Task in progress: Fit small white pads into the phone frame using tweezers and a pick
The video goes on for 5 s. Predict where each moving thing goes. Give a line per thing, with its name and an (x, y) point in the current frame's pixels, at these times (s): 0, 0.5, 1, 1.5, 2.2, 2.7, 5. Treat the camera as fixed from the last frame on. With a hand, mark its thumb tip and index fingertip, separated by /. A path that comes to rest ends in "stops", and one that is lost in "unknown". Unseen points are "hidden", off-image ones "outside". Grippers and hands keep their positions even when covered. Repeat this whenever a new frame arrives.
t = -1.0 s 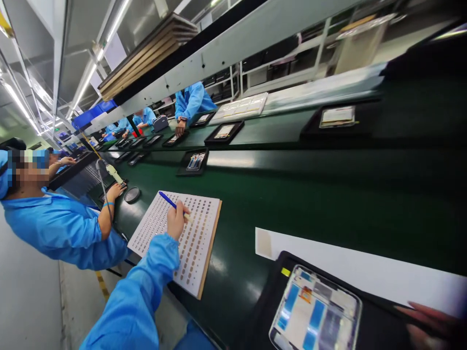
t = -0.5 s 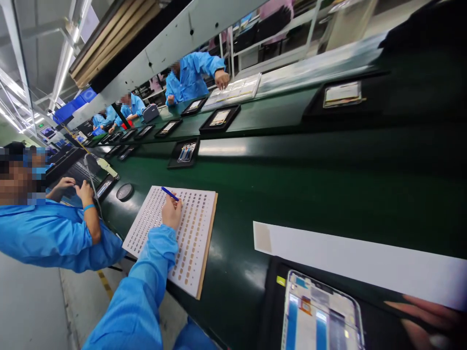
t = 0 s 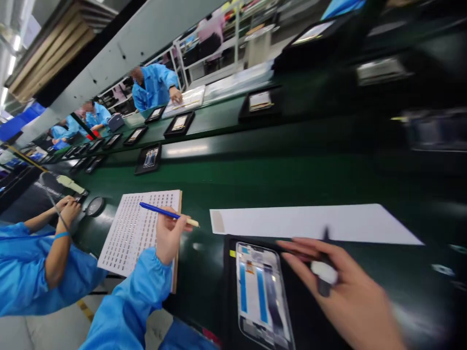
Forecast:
blue pick with cream tip: (168, 214) (227, 255) (227, 238) (212, 232) (227, 239) (244, 249) (232, 256)
black tweezers with white wrap: hidden (320, 283) (318, 281) hidden (296, 267) (310, 277) outside
left hand: (185, 215)/(174, 214) (261, 260)/(244, 254) (259, 250)/(234, 241) (238, 242)/(220, 234) (252, 251)/(240, 244) (266, 261)/(259, 256) (224, 238)/(230, 232)

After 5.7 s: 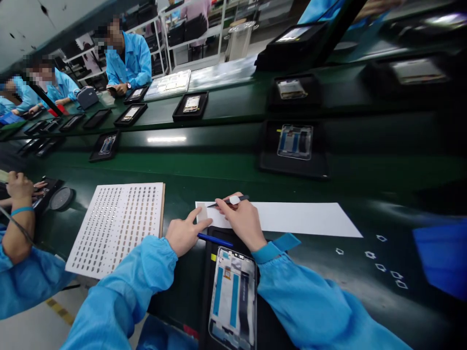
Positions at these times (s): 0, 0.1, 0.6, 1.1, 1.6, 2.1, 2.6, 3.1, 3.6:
blue pick with cream tip: (212, 239) (212, 239) (211, 238) (245, 244) (247, 248) (249, 249) (256, 251) (257, 251) (255, 248)
black tweezers with white wrap: (231, 201) (230, 201) (267, 210) (298, 276) (294, 276) (296, 276) (293, 277) (293, 279) (288, 281)
left hand: (198, 229)/(210, 220) (198, 229)/(210, 220) (197, 228)/(209, 220) (242, 249)/(240, 247) stops
right hand: (216, 199)/(222, 203) (216, 200)/(222, 204) (246, 200)/(247, 208) (273, 259)/(271, 270) (269, 258)/(268, 268) (269, 259)/(268, 268) (269, 261)/(270, 270) (269, 261)/(271, 271) (268, 264)/(268, 272)

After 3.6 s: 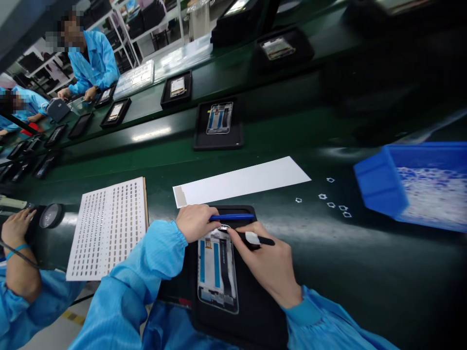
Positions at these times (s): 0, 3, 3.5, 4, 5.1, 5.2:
blue pick with cream tip: (230, 218) hidden (104, 273) (109, 202) hidden hidden
black tweezers with white wrap: (250, 237) hidden (265, 223) (229, 227) (224, 218) (228, 217)

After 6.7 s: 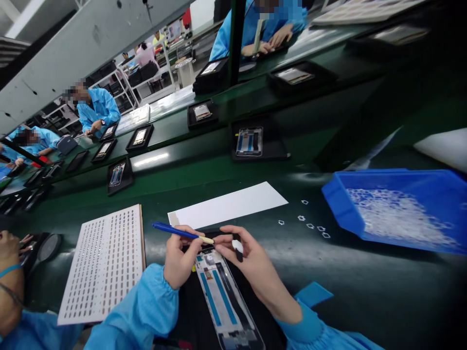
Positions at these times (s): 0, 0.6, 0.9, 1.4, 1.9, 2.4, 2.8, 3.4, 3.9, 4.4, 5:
blue pick with cream tip: (182, 233) (192, 241) (190, 230) (176, 238) (177, 248) (192, 254) (198, 254) (207, 252) (224, 284) (216, 283) (192, 245)
black tweezers with white wrap: (237, 246) (245, 245) (252, 249) (382, 220) (230, 254) (236, 263) (235, 263) (236, 264) (237, 262) (255, 237) (195, 210)
left hand: (201, 237)/(197, 235) (211, 240)/(205, 240) (212, 234)/(198, 232) (198, 242)/(188, 238) (194, 252)/(192, 251) (208, 257)/(206, 257) (212, 255)/(210, 254) (215, 254)/(213, 254) (206, 269)/(214, 259) (196, 257)/(205, 247) (175, 239)/(186, 228)
right hand: (215, 242)/(219, 231) (222, 240)/(229, 233) (226, 242)/(233, 235) (370, 212)/(362, 201) (228, 248)/(217, 247) (226, 254)/(218, 251) (229, 258)/(218, 250) (231, 257)/(217, 249) (226, 253)/(218, 250) (235, 228)/(230, 221) (184, 211)/(190, 212)

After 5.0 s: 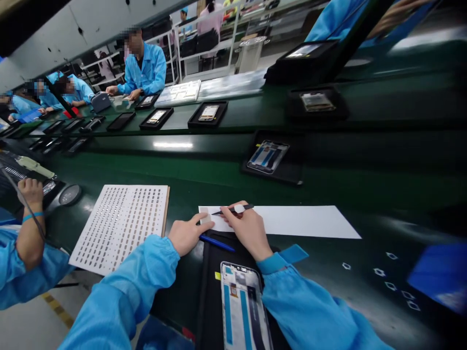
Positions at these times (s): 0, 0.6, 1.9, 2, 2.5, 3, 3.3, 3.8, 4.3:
blue pick with cream tip: (215, 242) (214, 242) (241, 245) (242, 243) (227, 230) (252, 255) (254, 257) (255, 260) (258, 265)
black tweezers with white wrap: (235, 210) (232, 209) (268, 217) (268, 216) (313, 266) (296, 272) (295, 272) (294, 273) (300, 280)
left hand: (197, 230)/(213, 224) (196, 230)/(212, 223) (233, 241)/(235, 224) (233, 240)/(235, 225) (233, 236)/(233, 233) (244, 261)/(239, 263) (245, 264)/(241, 266) (245, 266)/(240, 264) (245, 267)/(240, 261)
right hand: (221, 207)/(226, 211) (219, 208)/(224, 212) (249, 211)/(254, 216) (249, 210)/(255, 216) (286, 249)/(285, 258) (264, 262)/(268, 271) (265, 261)/(267, 270) (265, 262)/(268, 271) (271, 267)/(276, 277)

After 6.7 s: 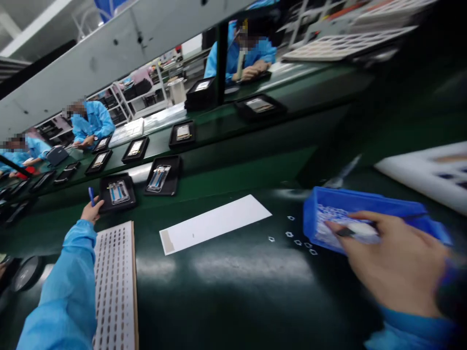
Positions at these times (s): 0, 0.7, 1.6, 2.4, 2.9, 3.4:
blue pick with cream tip: (92, 197) (140, 181) (147, 183) (152, 187) (149, 185) (152, 188)
black tweezers with white wrap: (369, 228) (429, 240) (394, 251) (245, 264) (249, 248) (252, 250)
black tray with phone frame: (117, 193) (105, 190) stops
left hand: (104, 200)/(100, 198) (146, 187)/(142, 188) (153, 191)/(149, 190) (154, 192)/(149, 191) (152, 190)/(147, 189) (155, 193)/(151, 192)
right hand: (328, 223)/(338, 219) (362, 221)/(384, 222) (371, 232)/(352, 223) (239, 257)/(227, 252) (236, 241)/(225, 235) (239, 245)/(227, 238)

